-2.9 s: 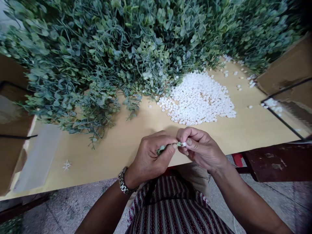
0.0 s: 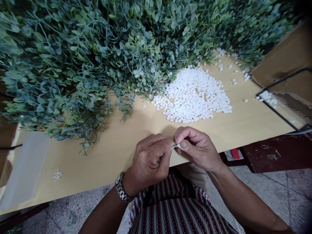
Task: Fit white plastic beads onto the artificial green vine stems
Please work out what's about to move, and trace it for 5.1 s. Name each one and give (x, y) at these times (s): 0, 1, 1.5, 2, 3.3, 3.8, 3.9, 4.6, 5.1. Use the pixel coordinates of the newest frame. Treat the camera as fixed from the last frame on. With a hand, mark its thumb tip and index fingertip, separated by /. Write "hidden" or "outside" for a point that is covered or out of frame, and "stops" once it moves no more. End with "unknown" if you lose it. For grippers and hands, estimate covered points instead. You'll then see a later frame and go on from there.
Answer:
green vine sprig: (168, 150) (170, 148) (165, 149) (172, 150) (169, 145) (169, 147) (171, 147) stops
white plastic bead: hidden hidden hidden hidden hidden (188, 125) (188, 131) (188, 140) (188, 140)
left hand: (171, 148)/(178, 151) (171, 146)/(175, 155) (178, 153)/(169, 129) (185, 154)/(177, 126) (168, 137)/(170, 141) (169, 137)/(172, 142) (172, 138)/(174, 143) (178, 143)/(183, 147) (177, 143)/(183, 146)
right hand: (178, 143)/(178, 144) (176, 142)/(176, 143) (181, 145)/(176, 140) (173, 144)/(172, 147) (192, 121)/(187, 123) (191, 126)/(188, 127) (188, 129)/(188, 131) (187, 137)/(187, 140) (187, 137)/(187, 140)

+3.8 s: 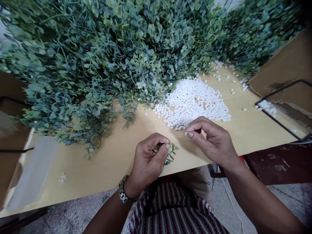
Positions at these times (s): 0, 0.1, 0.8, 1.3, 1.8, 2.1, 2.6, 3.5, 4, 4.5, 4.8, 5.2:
green vine sprig: (169, 153) (170, 153) (171, 151) (171, 152) (171, 150) (171, 151) (172, 152) (173, 151) (172, 151) (172, 151) (174, 151) (177, 150)
white plastic bead: (186, 133) (186, 138) (186, 147) (186, 148) (184, 148) (185, 148) (186, 148) (188, 145) (187, 146) (186, 145) (186, 145) (195, 144)
left hand: (169, 144)/(171, 149) (171, 145)/(173, 150) (177, 150)/(182, 154) (176, 150)/(182, 153) (176, 149)/(180, 154) (176, 149)/(181, 153) (177, 150)/(182, 155) (180, 147)/(185, 153) (179, 148)/(183, 155) (181, 147)/(185, 155) (181, 148)/(186, 155) (184, 147)/(190, 154)
right hand: (189, 134)/(187, 134) (187, 137)/(186, 139) (185, 144)/(186, 147) (185, 144)/(185, 147) (184, 145)/(183, 147) (184, 145)/(184, 147) (185, 145)/(186, 147) (186, 144)/(188, 145) (186, 145)/(186, 146) (188, 142)/(187, 143) (188, 144)/(187, 143) (195, 143)/(195, 144)

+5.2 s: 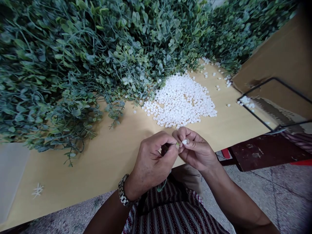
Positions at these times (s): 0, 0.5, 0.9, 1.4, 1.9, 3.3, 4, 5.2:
green vine sprig: (167, 150) (169, 150) (169, 150) (167, 151) (173, 151) (174, 148) stops
white plastic bead: (184, 142) (186, 144) (184, 145) (181, 145) (192, 141) (189, 141) stops
right hand: (184, 141)/(184, 142) (185, 144)/(186, 144) (183, 143)/(184, 143) (180, 143)/(181, 144) (190, 141)/(192, 142) (189, 139)/(189, 141) stops

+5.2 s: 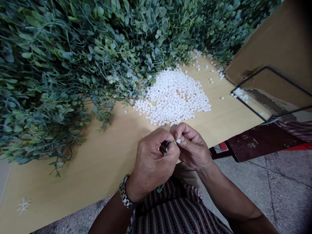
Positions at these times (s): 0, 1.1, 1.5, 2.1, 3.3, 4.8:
green vine sprig: (165, 149) (165, 148) (164, 156) (171, 160) (171, 154) (156, 157)
white plastic bead: (178, 140) (178, 140) (175, 141) (177, 147) (179, 147) (141, 146)
left hand: (169, 143)/(174, 152) (170, 141)/(175, 150) (168, 140)/(173, 149) (172, 146)/(177, 157) (174, 147)/(179, 155) (146, 144)/(147, 150)
right hand: (179, 138)/(179, 139) (178, 136)/(177, 139) (175, 140)/(174, 138) (178, 146)/(179, 144) (179, 147)/(180, 145) (176, 142)/(170, 130)

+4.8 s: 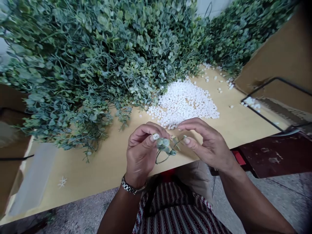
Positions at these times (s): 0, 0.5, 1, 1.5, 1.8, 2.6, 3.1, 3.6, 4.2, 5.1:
green vine sprig: (167, 146) (167, 150) (162, 152) (164, 165) (162, 154) (165, 159) (162, 155) (167, 157) (170, 159) (170, 158)
white plastic bead: (156, 136) (175, 155) (163, 152) (152, 149) (171, 145) (166, 172) (161, 174) (179, 169) (184, 167) (184, 166)
left hand: (160, 135)/(160, 140) (140, 148)/(156, 147) (154, 130)/(162, 134) (172, 160)/(170, 149) (155, 144)/(150, 140) (166, 149)/(166, 150) (161, 142)/(162, 142) (165, 144)/(166, 146) (169, 145)/(169, 149) (169, 145)/(170, 150)
right hand: (183, 140)/(178, 130) (176, 142)/(172, 138) (174, 155)/(167, 154) (173, 165)/(170, 174) (177, 168)/(170, 171) (171, 156)/(167, 156) (182, 129)/(179, 130) (176, 142)/(177, 144) (174, 146)/(174, 147) (174, 146)/(175, 147)

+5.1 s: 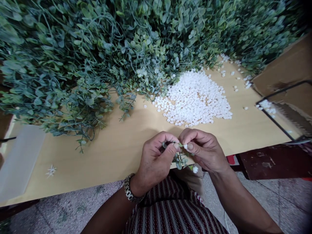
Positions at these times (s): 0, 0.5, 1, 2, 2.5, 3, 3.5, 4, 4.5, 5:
white plastic bead: (195, 170) (194, 166) (192, 165) (202, 166) hidden hidden hidden hidden hidden hidden
green vine sprig: (126, 105) (126, 105) (126, 105) (126, 105) (126, 105) (122, 101) (137, 133) (153, 131) (151, 144) (159, 134)
right hand: (185, 146)/(185, 146) (184, 146)/(184, 146) (184, 148)/(184, 148) (189, 141)/(184, 140) (195, 142)/(190, 141) (127, 122)/(124, 124) (145, 136)/(143, 138) (171, 138)/(169, 139) (163, 146)/(161, 144) (167, 139)/(164, 144)

